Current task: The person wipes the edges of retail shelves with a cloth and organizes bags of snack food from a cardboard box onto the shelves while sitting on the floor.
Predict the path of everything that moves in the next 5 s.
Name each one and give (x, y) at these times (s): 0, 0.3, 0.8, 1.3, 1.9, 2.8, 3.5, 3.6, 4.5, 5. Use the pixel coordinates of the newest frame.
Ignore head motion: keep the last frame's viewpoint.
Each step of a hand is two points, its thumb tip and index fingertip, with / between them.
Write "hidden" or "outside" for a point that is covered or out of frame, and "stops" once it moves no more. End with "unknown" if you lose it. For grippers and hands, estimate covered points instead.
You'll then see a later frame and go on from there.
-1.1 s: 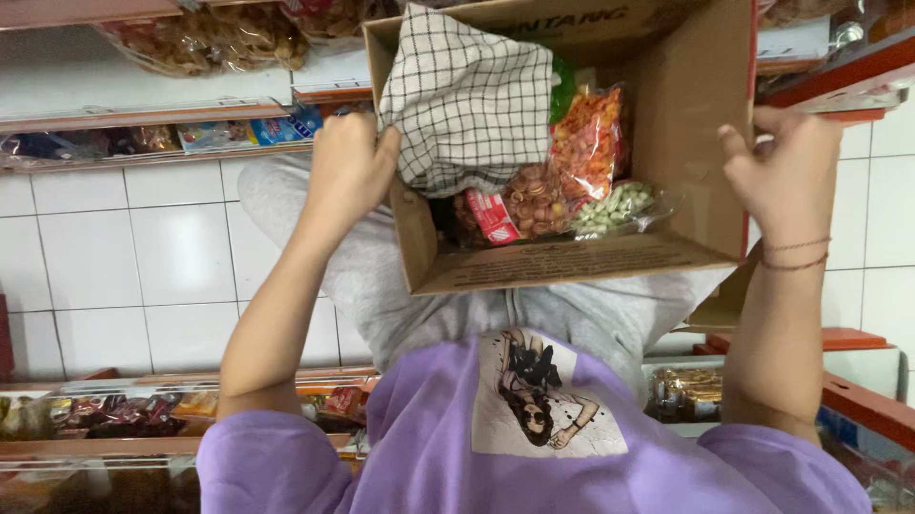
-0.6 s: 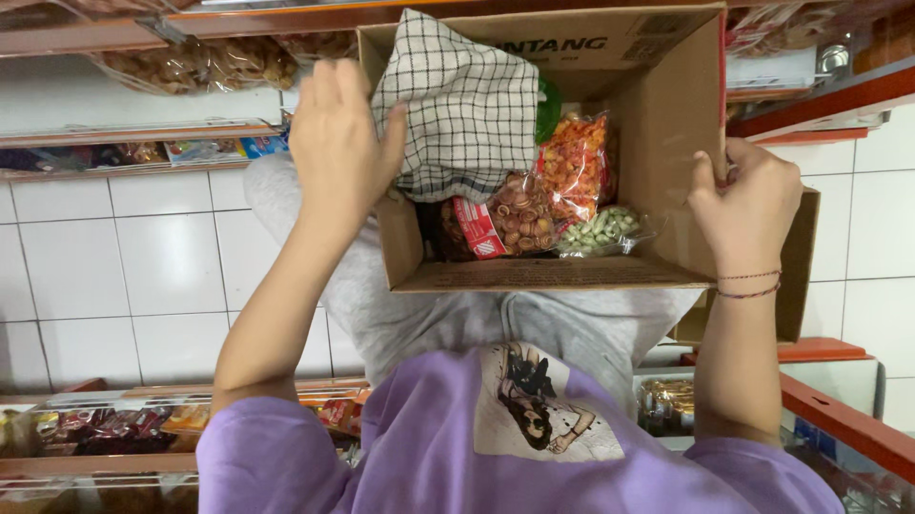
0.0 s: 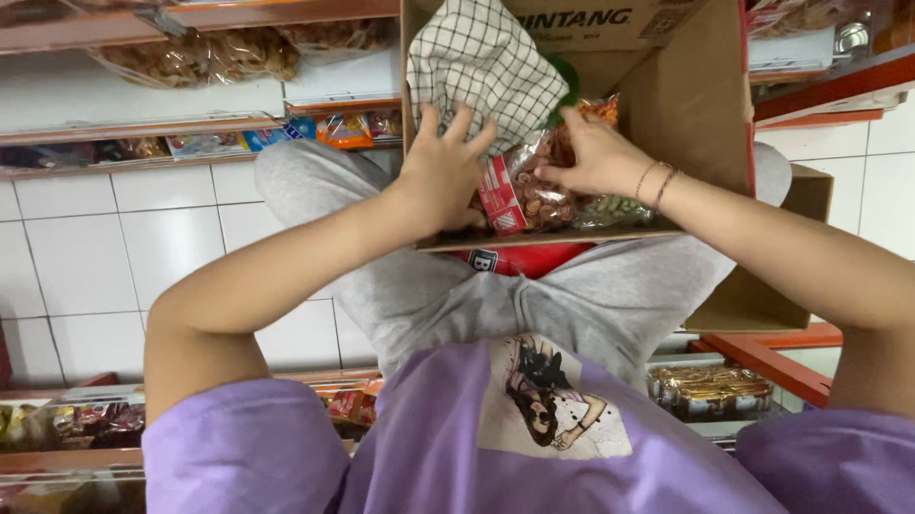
bag of brown spiral snacks with red label: (526, 188) (535, 205) (548, 192) (646, 158) (660, 136) outside outside outside outside hidden
white checkered cloth: (479, 74) (492, 75) (534, 155) stops
left hand: (469, 220)/(466, 166) (482, 210)/(490, 169) (476, 248)/(480, 213) (542, 203)/(502, 188) (582, 158)/(588, 64) (641, 151)/outside (620, 67)/outside (639, 29)/outside unknown
right hand: (538, 179)/(560, 113) (542, 180)/(561, 156) (549, 190)/(551, 158) (675, 170)/(695, 127) (727, 165)/(758, 119) (716, 76)/outside outside outside unknown

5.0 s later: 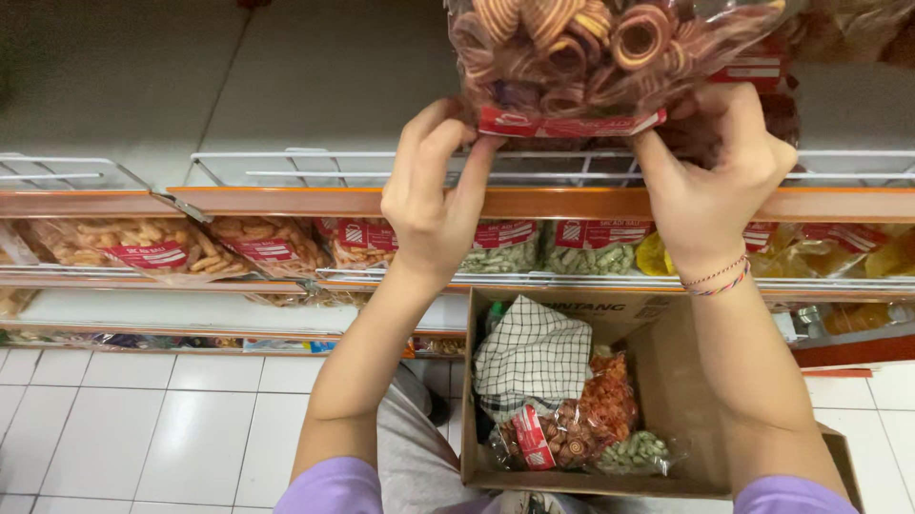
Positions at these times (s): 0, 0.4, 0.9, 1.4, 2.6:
bag of brown spiral snacks with red label: (593, 64) (571, 67) (569, 73) (565, 78) hidden
left hand: (485, 138)/(465, 127) (488, 131)/(477, 112) (535, 161)/(505, 113) (541, 166)/(521, 122) (576, 354)/(589, 350)
right hand: (642, 104)/(684, 108) (638, 113)/(662, 99) (620, 138)/(633, 120) (614, 150)/(631, 148) (617, 347)/(609, 340)

